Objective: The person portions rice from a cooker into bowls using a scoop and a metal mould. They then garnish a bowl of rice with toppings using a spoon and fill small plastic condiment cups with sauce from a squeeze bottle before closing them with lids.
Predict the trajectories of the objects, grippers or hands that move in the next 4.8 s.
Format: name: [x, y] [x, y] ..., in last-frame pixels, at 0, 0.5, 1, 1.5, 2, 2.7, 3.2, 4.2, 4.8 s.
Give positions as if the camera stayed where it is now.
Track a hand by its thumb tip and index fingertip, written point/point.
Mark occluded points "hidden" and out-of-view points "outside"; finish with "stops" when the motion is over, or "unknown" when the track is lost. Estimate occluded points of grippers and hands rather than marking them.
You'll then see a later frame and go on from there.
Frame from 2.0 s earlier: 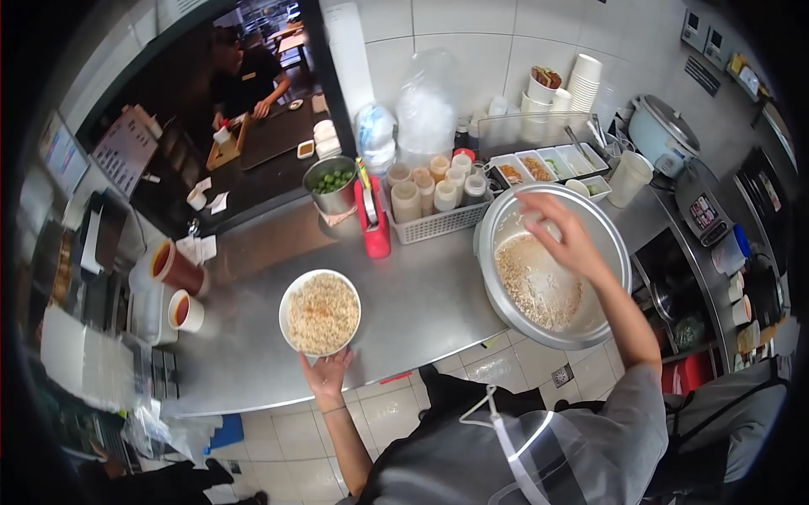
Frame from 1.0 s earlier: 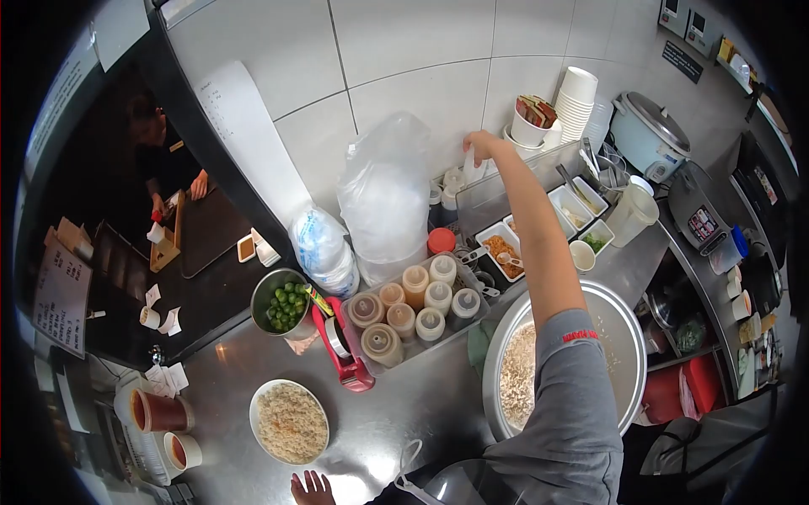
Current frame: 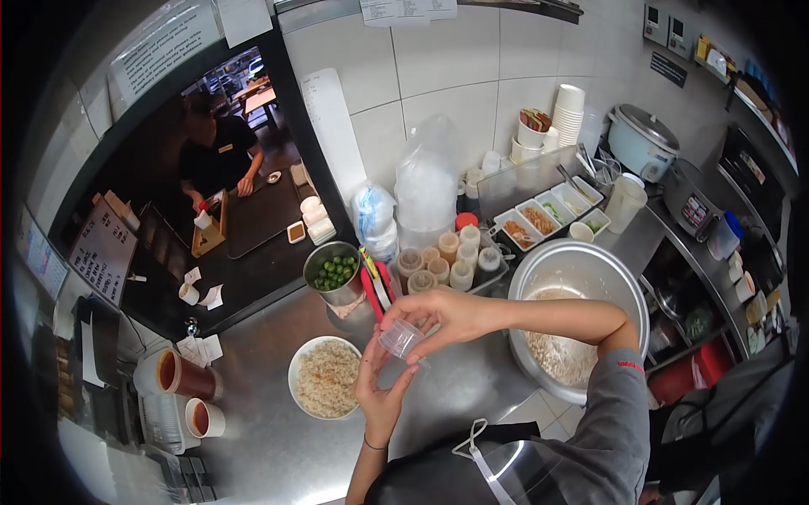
clear plastic condiment cup with lid: [404, 343] [410, 389] [334, 426] [313, 441] [307, 446] [350, 433] [336, 440] [339, 436] [356, 435]
clear plastic condiment cup with lid: [397, 336] [422, 370] stops
squeeze bottle of amber sauce: hidden hidden hidden hidden [471, 227] [436, 375] [453, 374] [410, 400] [396, 410]
left hand: [418, 370]/[375, 333] [414, 405]/[392, 374] [346, 435]/[324, 415] [326, 450]/[301, 435] [318, 455]/[293, 441] [356, 445]/[328, 426] [344, 446]/[321, 430] [353, 442]/[327, 424] [372, 441]/[348, 428]
right hand: [415, 361]/[386, 330] [426, 395]/[415, 371] [422, 336]/[425, 322] [475, 227]/[470, 221] [473, 228]/[476, 205] [477, 329]/[452, 233] [461, 331]/[447, 330] [402, 393]/[405, 368] [399, 423]/[389, 396]

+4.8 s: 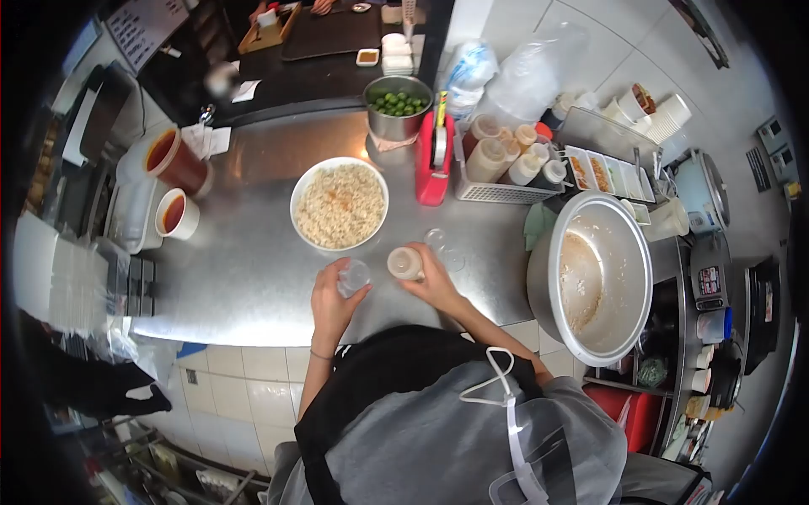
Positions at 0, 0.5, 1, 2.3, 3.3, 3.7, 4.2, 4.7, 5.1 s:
clear plastic condiment cup with lid: [353, 274] [386, 283] [386, 285] [388, 277] [397, 279] stops
clear plastic condiment cup with lid: [435, 239] [435, 239] [435, 239] [435, 239] [417, 247] [418, 257] stops
squeeze bottle of amber sauce: [407, 264] [439, 260] [444, 259] [435, 271] [480, 260] [480, 236] [480, 231] stops
left hand: [367, 288]/[347, 262] [389, 298]/[385, 269] [392, 298]/[387, 272] [393, 294]/[386, 266] [410, 248]/[419, 234] [405, 260]/[416, 244] [404, 259]/[412, 243] unknown
right hand: [402, 281]/[408, 245] [424, 269]/[412, 258] [429, 268]/[419, 259] [436, 293]/[431, 259] [479, 277]/[478, 245] [466, 245]/[455, 234] [465, 238]/[456, 230] stops

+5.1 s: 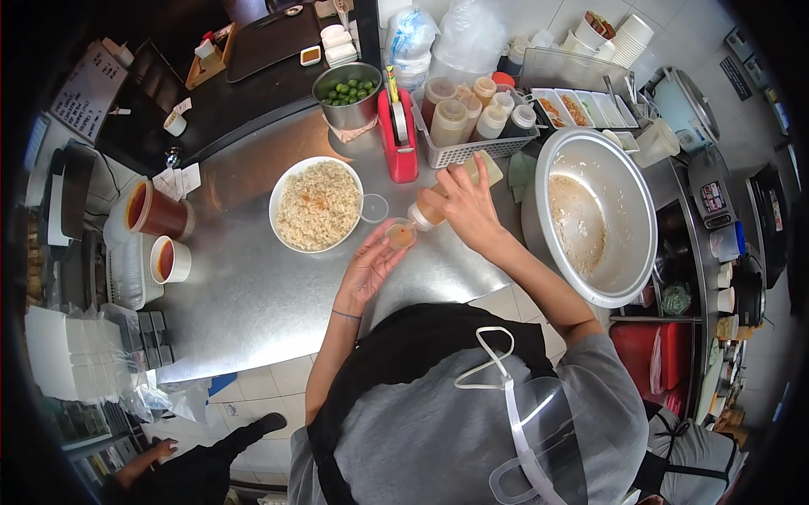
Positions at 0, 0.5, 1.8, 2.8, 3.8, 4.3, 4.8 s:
clear plastic condiment cup with lid: [401, 235] [401, 233] [414, 230] hidden [354, 248] [334, 260] [335, 262]
squeeze bottle of amber sauce: [454, 193] [457, 192] [469, 197] hidden [435, 231] [426, 223] [426, 226]
left hand: [386, 240]/[392, 222] [386, 239]/[393, 221] [402, 235]/[409, 219] unknown

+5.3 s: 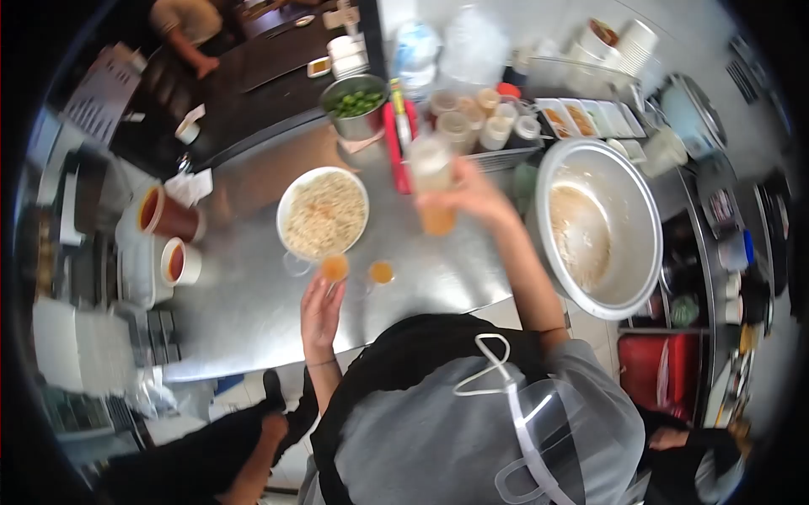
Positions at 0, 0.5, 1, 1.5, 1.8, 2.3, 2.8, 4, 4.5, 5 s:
clear plastic condiment cup with lid: [334, 268] [319, 268] [304, 263] [302, 256] [303, 257] [309, 254] [324, 249] [381, 255] [413, 260] [427, 255]
squeeze bottle of amber sauce: [432, 184] [517, 77] hidden hidden hidden hidden hidden hidden hidden hidden
left hand: [322, 283]/[324, 266] [310, 281]/[313, 264] [298, 278]/[300, 263] [297, 273]/[299, 260] [298, 273]/[300, 260] [303, 270]/[305, 254] [313, 265]/[320, 249] [348, 253]/[375, 254] [404, 249]/[407, 261] [422, 248]/[420, 255]
right hand: [425, 201]/[423, 161] [501, 82]/[533, 64] [493, 66]/[502, 61] [316, 334]/[315, 319] [318, 326]/[319, 319] [489, 299]/[488, 301] [497, 321]/[500, 323] [398, 243]/[406, 232] [429, 245]/[418, 245] [429, 252]/[422, 253]

